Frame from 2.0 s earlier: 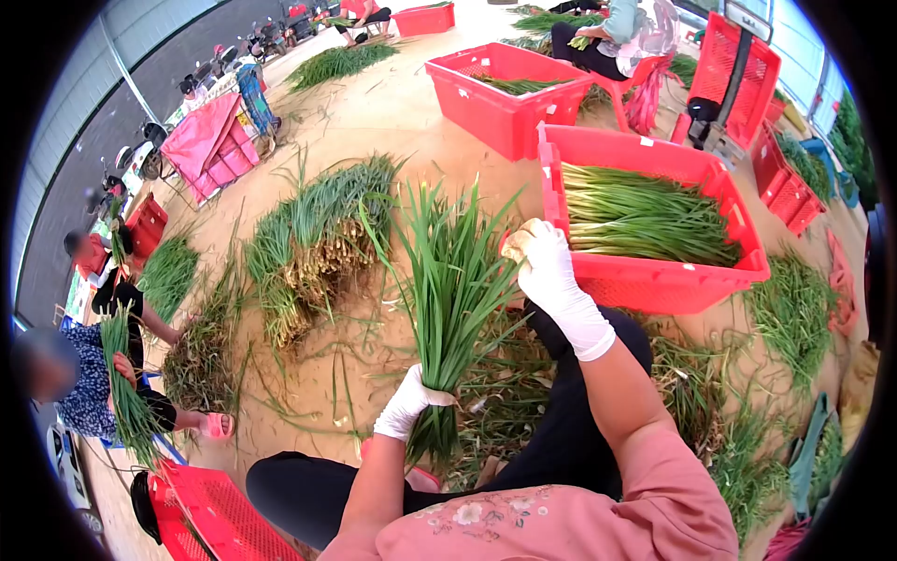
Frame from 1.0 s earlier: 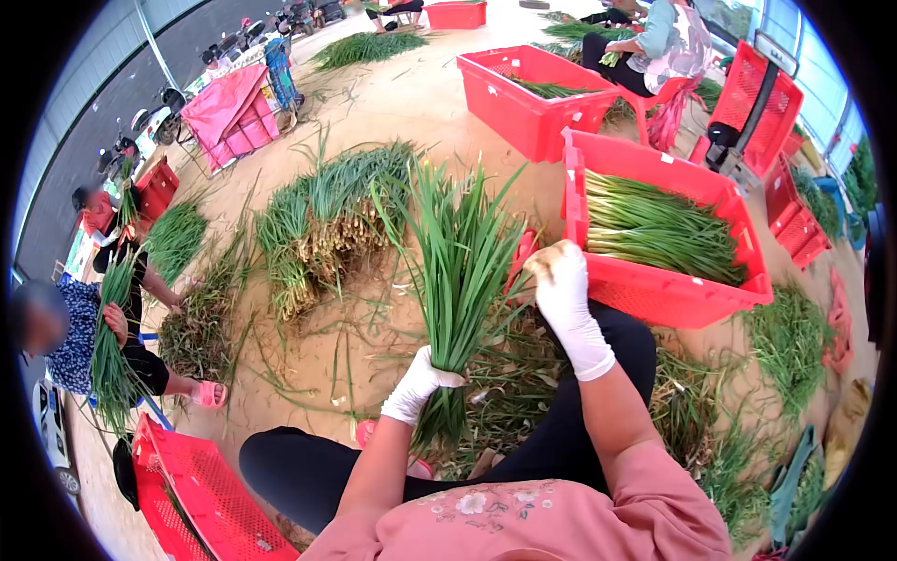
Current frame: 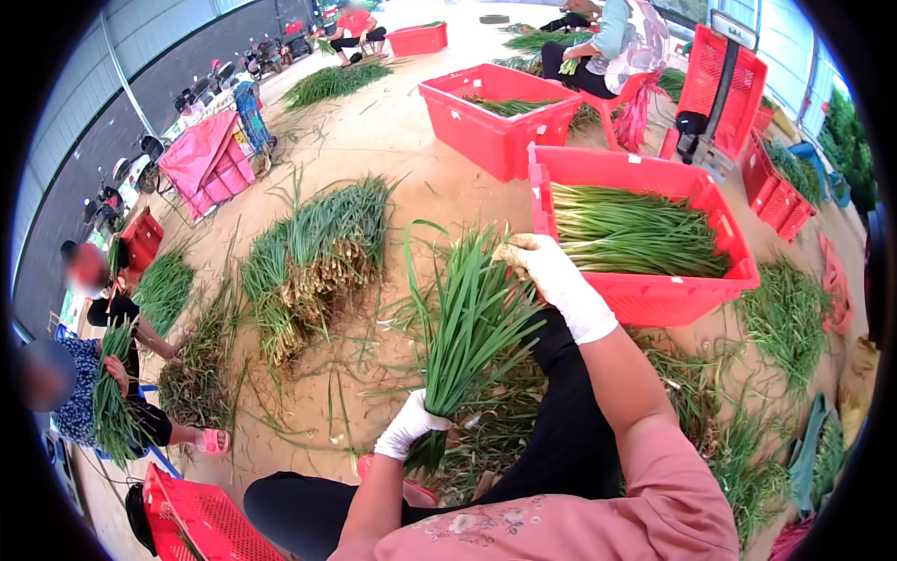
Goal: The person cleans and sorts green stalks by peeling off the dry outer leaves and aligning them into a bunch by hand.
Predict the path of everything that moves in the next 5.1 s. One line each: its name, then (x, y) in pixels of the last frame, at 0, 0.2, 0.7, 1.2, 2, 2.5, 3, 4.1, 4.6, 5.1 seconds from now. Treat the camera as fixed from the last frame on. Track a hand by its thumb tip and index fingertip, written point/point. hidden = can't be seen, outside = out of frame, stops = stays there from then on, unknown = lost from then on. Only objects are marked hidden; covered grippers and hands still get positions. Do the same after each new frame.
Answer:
bunch of green stalks: (460, 348) (461, 348) (472, 355) (476, 358) (438, 340) (441, 350) (449, 357) (449, 368) (451, 370) (452, 377)
left hand: (452, 428)/(455, 407) (452, 428)/(456, 408) (456, 429)/(466, 407) (453, 425)/(460, 405) (415, 398)/(403, 372) (418, 400)/(401, 375) (416, 406)/(408, 376) (411, 411)/(400, 382) stops
right hand: (502, 248)/(502, 242) (532, 223)/(530, 218) (531, 239)/(529, 235) (547, 237)/(548, 235) (541, 240)/(544, 231) (496, 258)/(495, 250) (485, 276)/(482, 270) (542, 253)/(542, 250) (512, 275)/(509, 274) (514, 278)/(507, 282)

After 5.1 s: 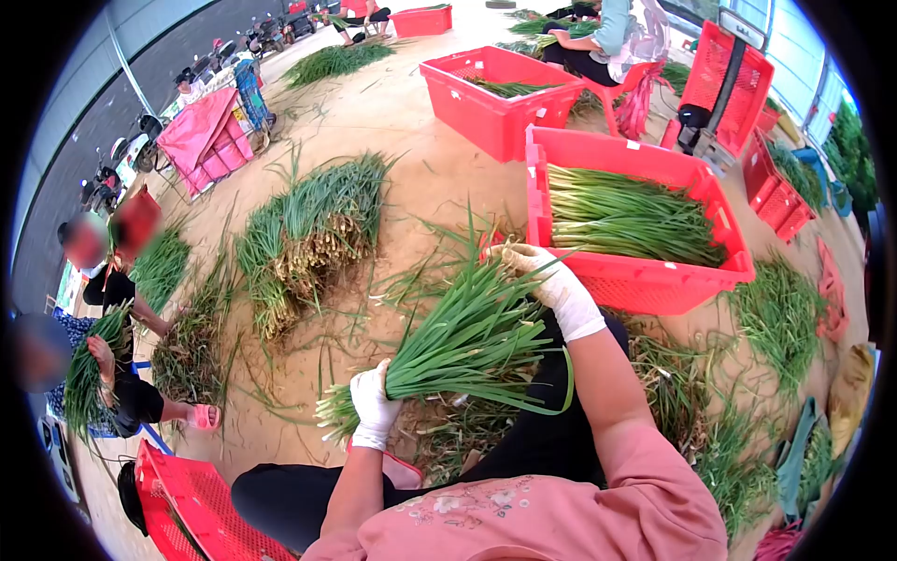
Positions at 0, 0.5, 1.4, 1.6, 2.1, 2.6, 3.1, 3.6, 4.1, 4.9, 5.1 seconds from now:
bunch of green stalks: (440, 351) (427, 349) (435, 349) (427, 346) (423, 344) (422, 346) (429, 344) (417, 339) (431, 341) stops
right hand: (504, 251)/(497, 256) (567, 211)/(571, 211) (515, 236)/(516, 234) (552, 223)/(553, 210) (482, 278)/(484, 271) (467, 293)/(464, 286) (497, 255)/(497, 253) (478, 271)/(477, 270) (533, 229)/(528, 231) (485, 263)/(482, 251) (491, 258)/(491, 248)

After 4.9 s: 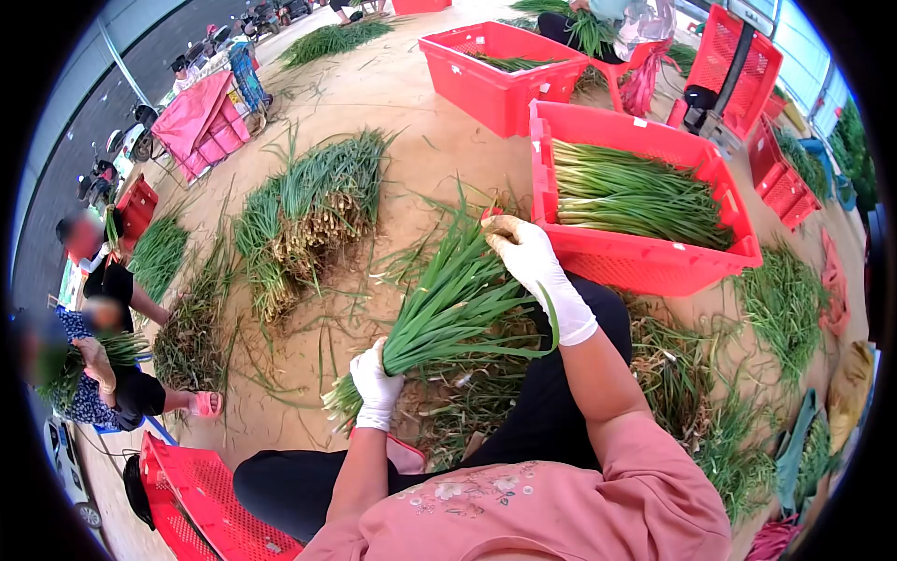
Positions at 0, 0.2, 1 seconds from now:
bunch of green stalks: (432, 320) (432, 319) (408, 317)
left hand: (399, 366)/(385, 339) (399, 366)/(384, 339) (387, 360)/(366, 337)
right hand: (490, 240)/(487, 228) (496, 234)/(496, 225) (439, 299)/(440, 298)

